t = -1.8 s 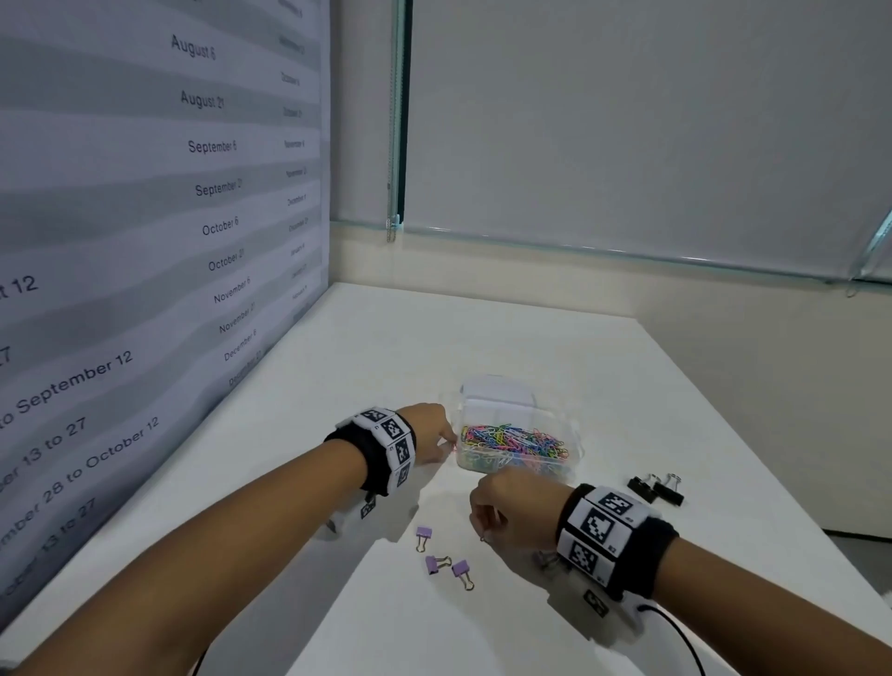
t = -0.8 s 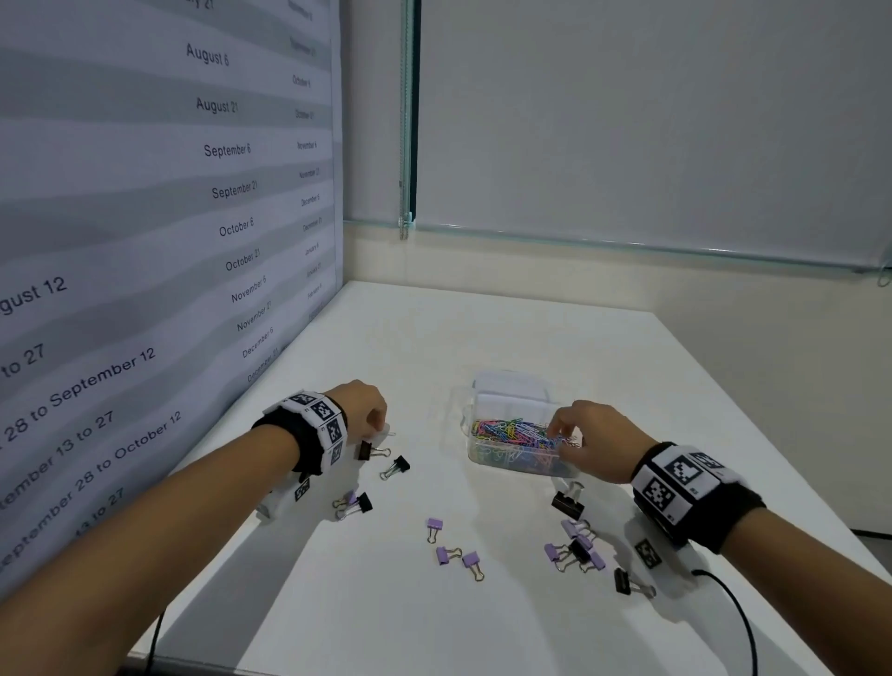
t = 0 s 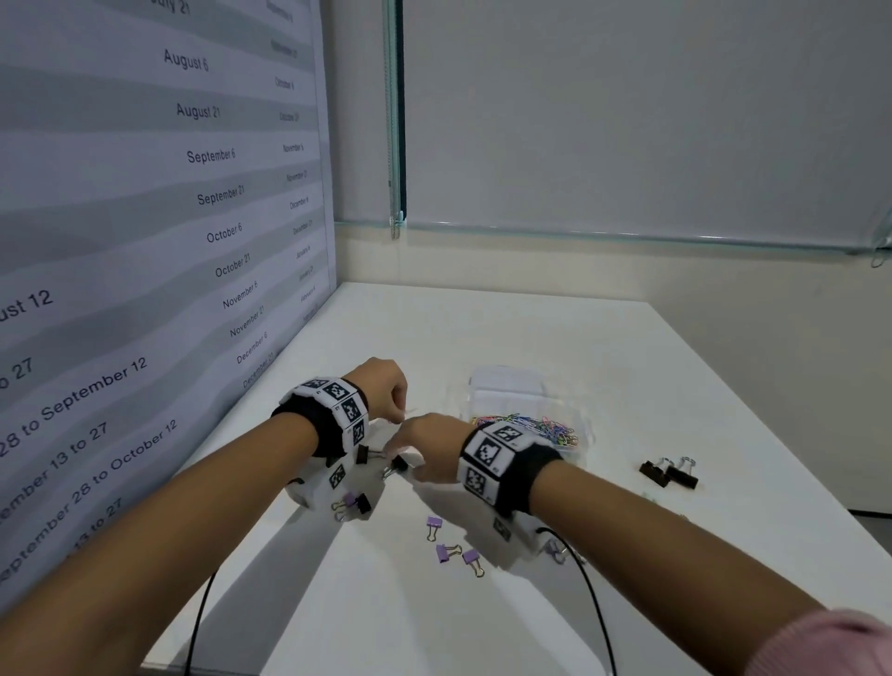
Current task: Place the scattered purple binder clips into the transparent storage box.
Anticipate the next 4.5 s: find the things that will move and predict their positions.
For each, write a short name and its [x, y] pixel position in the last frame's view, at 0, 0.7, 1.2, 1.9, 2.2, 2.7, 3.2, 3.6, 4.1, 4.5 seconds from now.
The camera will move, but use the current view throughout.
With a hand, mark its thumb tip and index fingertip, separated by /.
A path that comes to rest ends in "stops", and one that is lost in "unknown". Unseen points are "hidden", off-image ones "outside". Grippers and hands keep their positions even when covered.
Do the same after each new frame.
transparent storage box: [530, 425] [530, 425] [530, 425] [530, 425] [530, 425] [530, 425] [530, 425] [533, 436] [506, 433] [514, 427]
large mint green binder clip: hidden hidden hidden [653, 506] [653, 506] [653, 506] [627, 526] [606, 560] stops
purple binder clip: [347, 500] [347, 500] [347, 500] [347, 500] [347, 500] [347, 500] [439, 473] [465, 496] [465, 496] hidden
black binder clip: [362, 505] [362, 505] [362, 505] [377, 511] [415, 488] [454, 473] [455, 473] [484, 494] [484, 494] hidden
bunch of black binder clips: [669, 474] [669, 474] [669, 474] [669, 474] [669, 474] [669, 474] [628, 499] [585, 509] [585, 509] [564, 507]
left hand: [399, 413]/[396, 411] [465, 406]/[465, 405] [469, 401]/[477, 402] [373, 518]/[379, 490] [413, 494]/[419, 482] [434, 443]/[430, 422] [446, 489]/[449, 463] [482, 460]/[486, 419] [459, 438]/[456, 432] [510, 488]/[506, 434]
right hand: [411, 463]/[390, 454] [529, 492]/[526, 495] [470, 488]/[461, 492] [436, 483]/[433, 488] [473, 459]/[464, 463] [621, 430]/[609, 419] [648, 527]/[621, 495] [583, 476]/[581, 444] [590, 568]/[570, 468] [551, 548]/[537, 489]

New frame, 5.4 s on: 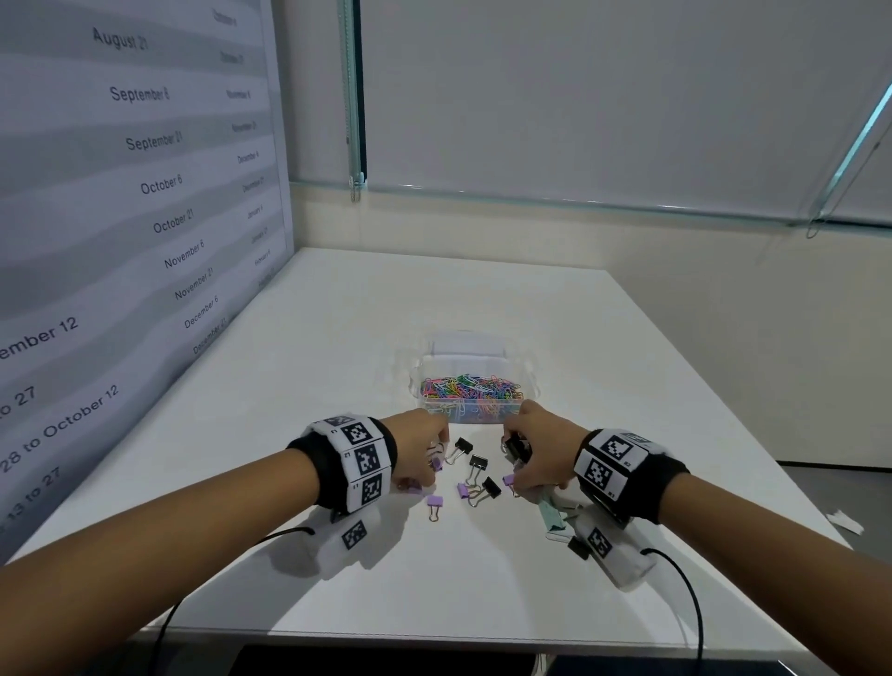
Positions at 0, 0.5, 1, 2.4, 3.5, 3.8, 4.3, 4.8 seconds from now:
large mint green binder clip: [553, 518] [553, 518] [553, 518] [553, 518] [553, 518] [542, 500] [514, 473] [531, 461]
purple binder clip: [435, 503] [435, 503] [435, 503] [435, 503] [437, 476] hidden hidden hidden
black binder clip: [580, 548] [580, 548] [580, 548] [580, 548] [581, 543] [556, 522] [515, 487] hidden
bunch of black binder clips: [517, 447] [516, 374] [470, 332] [475, 354] stops
purple binder clip: [509, 482] [509, 482] [509, 482] [509, 482] [509, 482] [509, 482] [497, 471] [486, 461]
purple binder clip: [464, 491] [464, 491] [464, 491] [464, 491] [464, 491] [464, 487] [471, 492] [443, 507]
left hand: [424, 480]/[442, 443] [401, 449]/[423, 440] [407, 343]/[422, 329] [458, 457]/[467, 432] [453, 513]/[473, 468] [476, 521]/[485, 453] [472, 505]/[478, 471] [449, 492]/[463, 478]
right hand: [507, 485]/[510, 446] [505, 408]/[512, 385] [471, 353]/[473, 341] [624, 463]/[622, 456] [587, 537]/[547, 459] [553, 546]/[515, 456] [508, 503]/[499, 473] [536, 489]/[525, 472]

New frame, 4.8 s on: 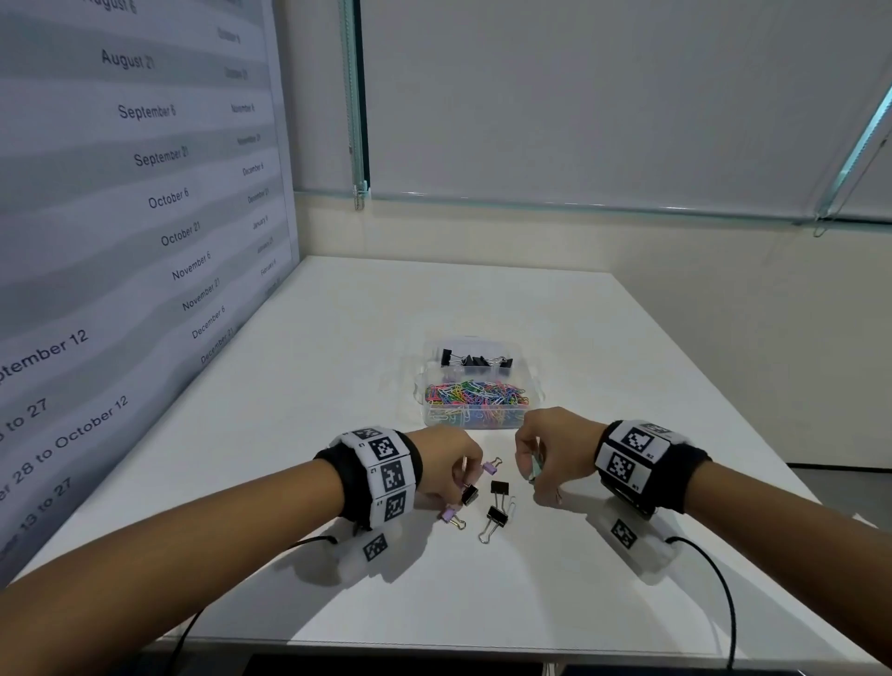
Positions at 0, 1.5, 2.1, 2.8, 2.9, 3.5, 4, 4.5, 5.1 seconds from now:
large mint green binder clip: [535, 467] [472, 337] stops
black binder clip: [499, 488] [499, 488] [499, 488] [496, 479] [496, 478] [454, 468] [446, 472] stops
left hand: [454, 499]/[468, 485] [455, 480]/[459, 454] [463, 510]/[471, 503] [516, 509]/[511, 452] [510, 508]/[510, 466] [455, 477]/[469, 456] [438, 446]/[450, 443] [450, 347]/[460, 338] [446, 413]/[453, 419]
right hand: [542, 495]/[531, 478] [529, 511]/[504, 498] [523, 500]/[520, 502] [541, 457]/[537, 464] [536, 413]/[534, 417] [506, 516]/[479, 491] [499, 480]/[489, 478] [476, 468]/[464, 463] [496, 432]/[492, 426]

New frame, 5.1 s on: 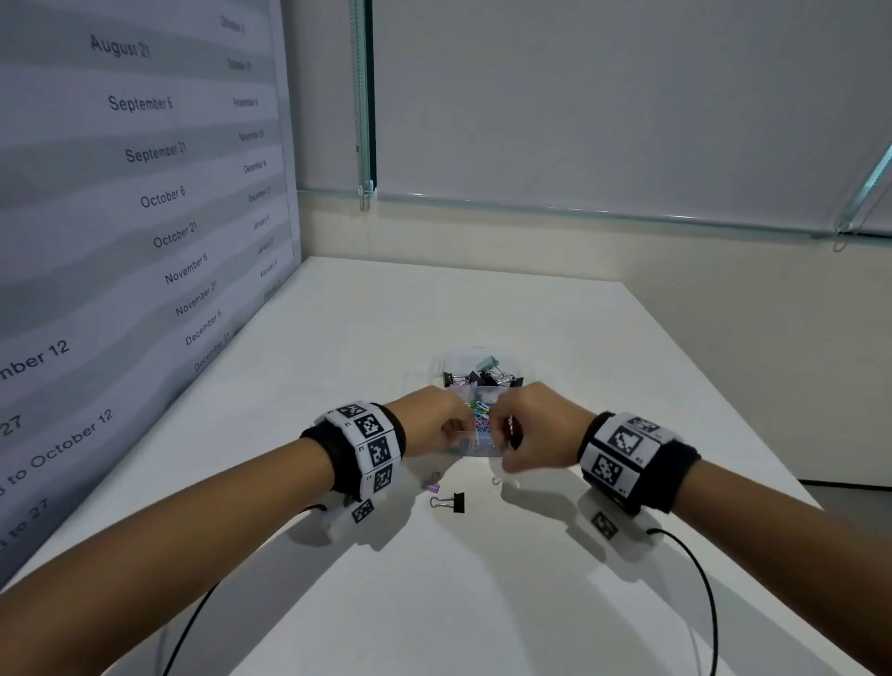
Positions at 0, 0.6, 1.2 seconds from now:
transparent storage box: [482, 404] [490, 454] [490, 454]
black binder clip: [457, 502] [457, 502] [462, 544]
left hand: [453, 434]/[460, 440] [445, 486]/[433, 462] [427, 529]/[405, 524]
right hand: [507, 458]/[504, 453] [517, 400]/[506, 393] [469, 535]/[451, 524]

